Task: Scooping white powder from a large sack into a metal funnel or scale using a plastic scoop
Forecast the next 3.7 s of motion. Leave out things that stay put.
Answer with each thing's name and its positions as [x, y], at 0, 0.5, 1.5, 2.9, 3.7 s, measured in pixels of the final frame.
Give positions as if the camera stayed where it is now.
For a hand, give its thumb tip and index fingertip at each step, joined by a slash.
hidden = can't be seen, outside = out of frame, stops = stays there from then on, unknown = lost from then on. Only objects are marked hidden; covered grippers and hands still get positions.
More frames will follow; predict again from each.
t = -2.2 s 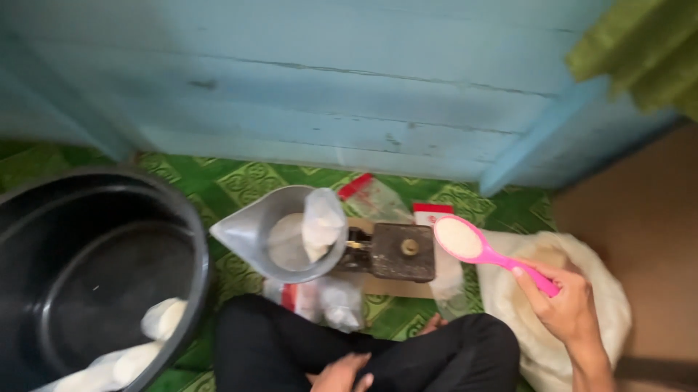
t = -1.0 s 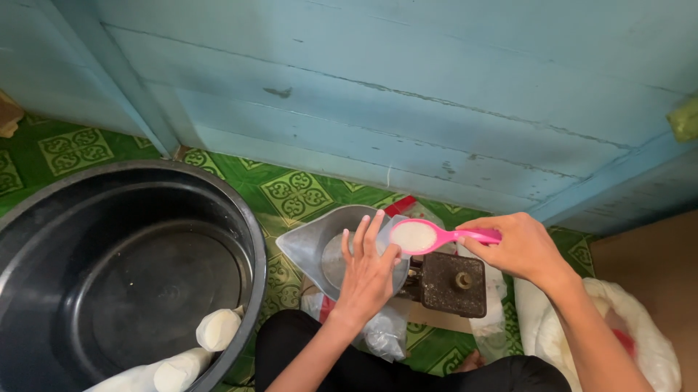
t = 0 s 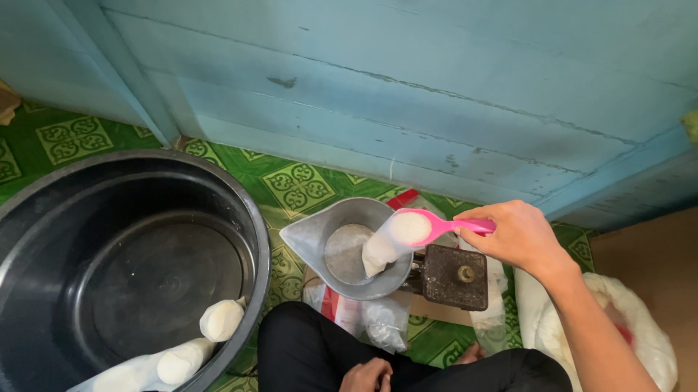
pink plastic scoop: [434, 226] [435, 225] [438, 223] [434, 221] [493, 253]
left hand: [383, 378]/[387, 374] [375, 368]/[378, 362] [374, 367]/[377, 361] [377, 365]/[380, 361] [374, 373]/[376, 365]
right hand: [465, 232]/[465, 219] [467, 231]/[467, 218] [469, 230]/[471, 217] [461, 229]/[459, 216] [525, 287]/[529, 264]

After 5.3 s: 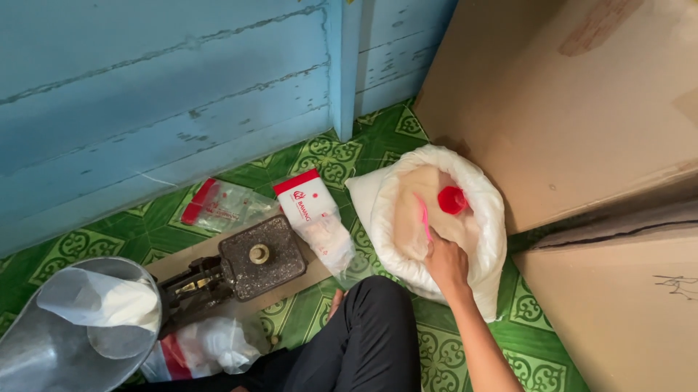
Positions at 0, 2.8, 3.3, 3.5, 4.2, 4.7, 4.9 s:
pink plastic scoop: [424, 221] [425, 243] [426, 243] [428, 242] [402, 227] [232, 248] [164, 262]
right hand: [430, 245]/[428, 230] [433, 273]/[438, 262] [435, 273]/[438, 265] [440, 273]/[444, 263] [426, 263]/[435, 246] [266, 268]/[277, 247] [198, 269]/[203, 245]

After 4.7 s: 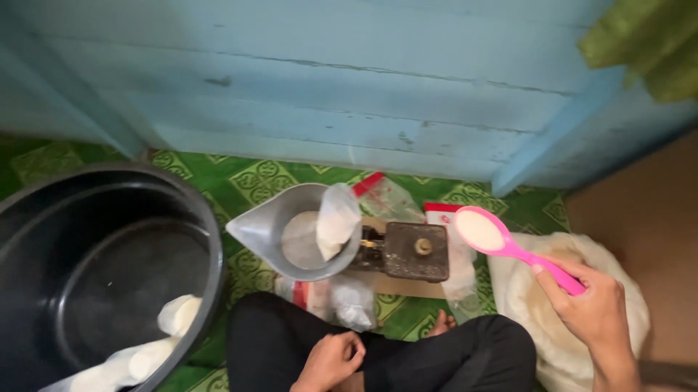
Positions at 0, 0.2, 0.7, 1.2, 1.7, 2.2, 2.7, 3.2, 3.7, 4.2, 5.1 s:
pink plastic scoop: [504, 245] [466, 231] [416, 196] [391, 187] [377, 188] [373, 185] [370, 184] [368, 183] [370, 184] [368, 184] [354, 186]
left hand: [358, 356]/[358, 357] [353, 315]/[350, 317] [346, 225]/[347, 201] [346, 225]/[345, 217] [347, 255]/[346, 248] [369, 363]/[372, 363] [376, 359]/[367, 361] [374, 359]/[367, 360] [372, 357]/[365, 361] stops
right hand: [540, 274]/[548, 263] [505, 249]/[507, 234] [452, 200]/[450, 186] [420, 186]/[421, 177] [400, 183]/[401, 174] [395, 180]/[401, 170] [397, 178]/[399, 169] [397, 178]/[399, 167] [396, 181]/[401, 167] [394, 180]/[399, 166] [376, 189]/[379, 178]

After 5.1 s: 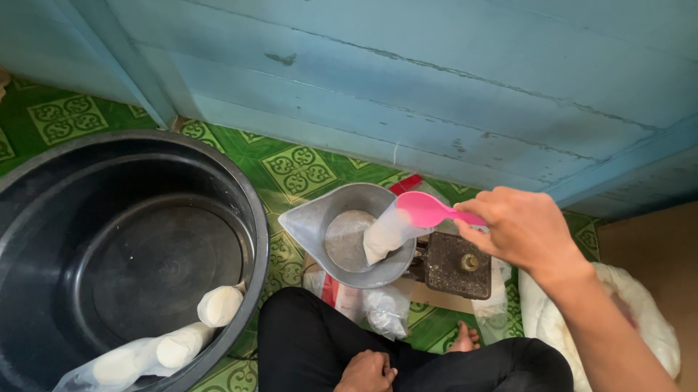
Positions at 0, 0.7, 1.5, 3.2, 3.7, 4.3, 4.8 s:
pink plastic scoop: [435, 211] [498, 220] [630, 365] [642, 357] [624, 358] [620, 364] [614, 346]
left hand: [391, 373]/[383, 376] [383, 372]/[375, 373] [374, 384]/[370, 380] [365, 380]/[362, 376] unknown
right hand: [462, 218]/[465, 207] [529, 253]/[531, 234] outside [636, 386]/[641, 372] outside/[624, 374] outside/[609, 374] [616, 368]/[611, 351]

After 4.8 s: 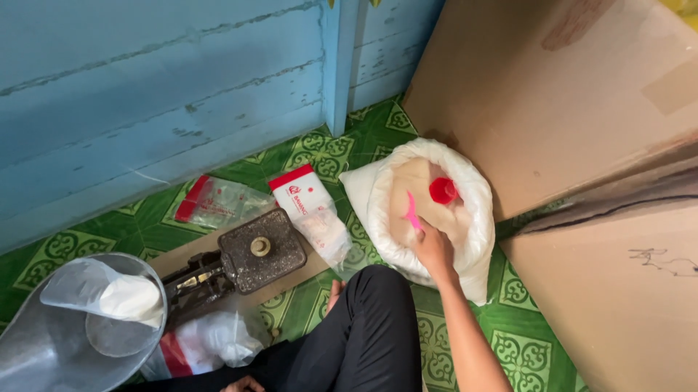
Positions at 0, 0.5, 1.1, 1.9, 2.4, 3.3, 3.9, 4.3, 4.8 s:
pink plastic scoop: [412, 215] [432, 222] [427, 226] [420, 238] [425, 233] [421, 224] [215, 258] [93, 268] [50, 284]
left hand: [259, 391]/[258, 388] outside outside [261, 391]/outside outside outside outside outside outside
right hand: [419, 233]/[415, 218] [438, 263]/[438, 232] [438, 263]/[437, 241] [440, 263]/[434, 253] [436, 264]/[437, 249] [445, 258]/[447, 240] [256, 268]/[254, 247] [118, 266]/[127, 243] [65, 276]/[82, 253]

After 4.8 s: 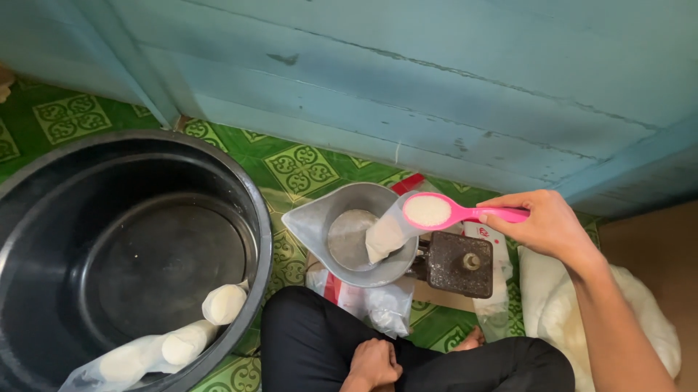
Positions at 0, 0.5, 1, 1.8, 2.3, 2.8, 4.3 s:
pink plastic scoop: [454, 213] [442, 210] [440, 209] [446, 208] [448, 206] [449, 205] [475, 216]
right hand: [488, 221]/[489, 210] [476, 219]/[474, 202] [473, 216]/[473, 203] [483, 216]/[481, 200] [489, 216]/[485, 199] [489, 214]/[486, 198] [503, 239]/[509, 222]

